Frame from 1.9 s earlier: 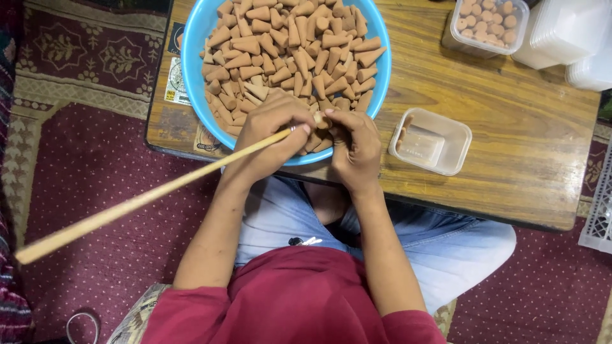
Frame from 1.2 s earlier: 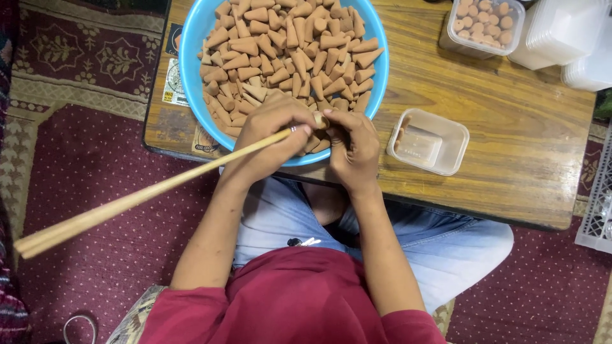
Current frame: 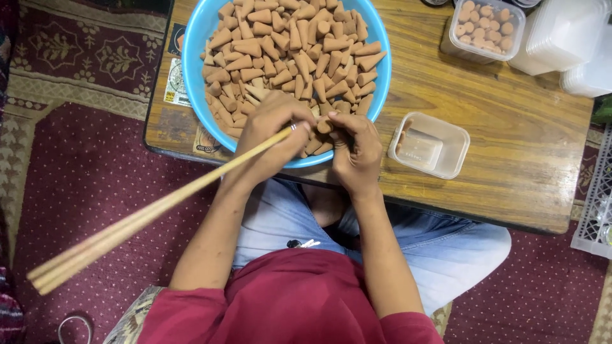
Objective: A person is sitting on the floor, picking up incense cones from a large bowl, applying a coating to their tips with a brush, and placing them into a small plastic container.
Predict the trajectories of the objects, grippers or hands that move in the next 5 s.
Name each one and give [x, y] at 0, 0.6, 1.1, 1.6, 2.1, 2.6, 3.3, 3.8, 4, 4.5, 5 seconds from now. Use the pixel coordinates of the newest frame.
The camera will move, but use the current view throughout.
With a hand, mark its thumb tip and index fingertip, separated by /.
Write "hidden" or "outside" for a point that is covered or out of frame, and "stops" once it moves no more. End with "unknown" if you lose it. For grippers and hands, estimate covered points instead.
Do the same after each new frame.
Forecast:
long wooden paintbrush: [180, 195] [168, 183] [172, 172] [170, 171] [162, 167] [164, 168] [165, 173] [167, 193] [161, 168] [156, 173] [157, 181]
brown incense cone: [324, 125] [330, 123] [331, 128] [330, 128] [331, 129] [332, 126] [327, 137] [332, 139] [330, 132] [331, 128] [329, 121]
left hand: [306, 126]/[316, 128] [311, 129]/[319, 135] [316, 136]/[321, 132] [316, 138]/[319, 132] [315, 138]/[322, 136] [313, 138]/[319, 134] [314, 146]/[317, 143] [326, 132]/[318, 140] [303, 120]/[300, 133] [307, 130]/[308, 129] [309, 120]/[308, 124]
right hand: [332, 125]/[329, 114] [337, 123]/[331, 112] [337, 125]/[331, 112] [337, 126]/[331, 113] [336, 125]/[330, 112] [333, 125]/[331, 110] [331, 126]/[321, 123] [325, 134]/[335, 126] [325, 135]/[339, 129] [323, 129]/[340, 123] [330, 125]/[332, 113]

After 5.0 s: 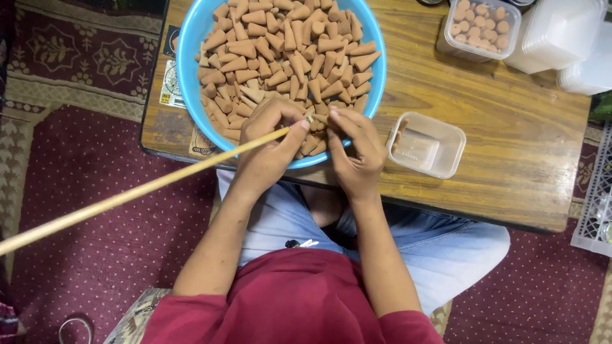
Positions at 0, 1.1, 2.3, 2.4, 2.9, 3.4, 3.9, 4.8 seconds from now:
long wooden paintbrush: [158, 183] [262, 145] [288, 124] stops
brown incense cone: [326, 120] [338, 122] [379, 167] [388, 163] [423, 150] hidden hidden hidden
left hand: [306, 120]/[305, 123] [254, 82]/[260, 62] [375, 164]/[385, 164] [388, 162]/[393, 161] [423, 143]/[424, 143] [430, 120]/[425, 120] [427, 122]/[428, 117] [426, 132]/[425, 127]
right hand: [327, 124]/[328, 112] [334, 128]/[334, 108] [373, 173]/[378, 159] [406, 178]/[405, 168] [461, 147]/[477, 124] [450, 146]/[457, 126] [445, 149]/[455, 129] [444, 149]/[452, 129]

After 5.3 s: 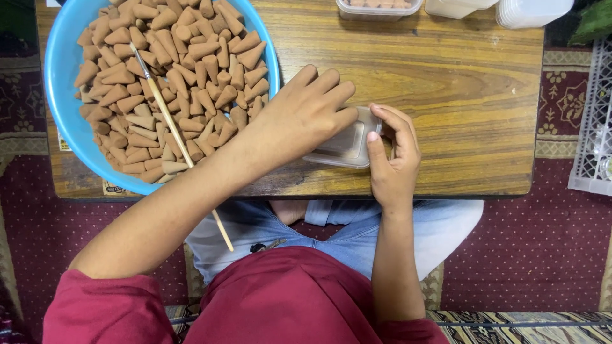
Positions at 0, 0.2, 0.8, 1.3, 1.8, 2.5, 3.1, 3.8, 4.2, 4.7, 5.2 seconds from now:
long wooden paintbrush: [181, 145] [181, 145] [181, 145] [181, 145] [81, 194] [8, 116] outside outside outside outside outside
left hand: [338, 115]/[335, 112] [337, 115]/[336, 112] [291, 108]/[288, 93] [160, 134]/[161, 126] [90, 138]/[98, 114] [101, 135]/[104, 133] [74, 129]/[82, 129] [63, 128]/[74, 128] [55, 134]/[36, 119] [32, 137]/[23, 122] [29, 142]/[21, 127]
right hand: [368, 134]/[373, 109] [370, 133]/[374, 109] [372, 132]/[376, 108] [378, 135]/[387, 108] [276, 161]/[253, 157] [213, 151]/[193, 123] [192, 111]/[145, 84] [182, 117]/[174, 113] [177, 107]/[175, 99] [142, 122]/[149, 113] [115, 115]/[119, 99]

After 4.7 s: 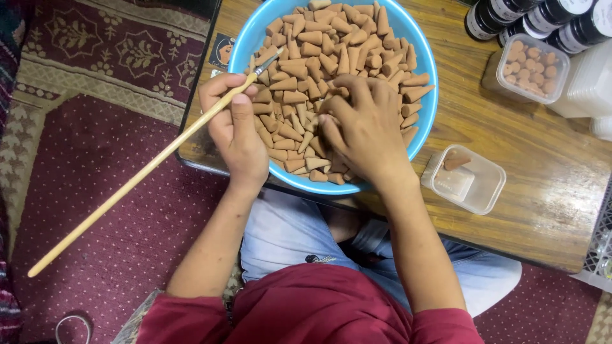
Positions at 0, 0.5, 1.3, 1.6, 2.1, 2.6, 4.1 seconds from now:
long wooden paintbrush: [160, 159] [161, 159] [175, 152] [197, 115] [205, 170] [197, 145] [234, 216]
left hand: [241, 94]/[242, 78] [232, 97]/[233, 80] [308, 98]/[310, 93] [358, 140]/[353, 142] [356, 138]/[357, 141] [358, 145]/[356, 147] [369, 156]/[374, 153]
right hand: [324, 114]/[328, 108] [289, 97]/[299, 85] [369, 158]/[373, 126] [375, 158]/[389, 139] [384, 155]/[390, 146] [378, 155]/[395, 145] [379, 161]/[380, 156]

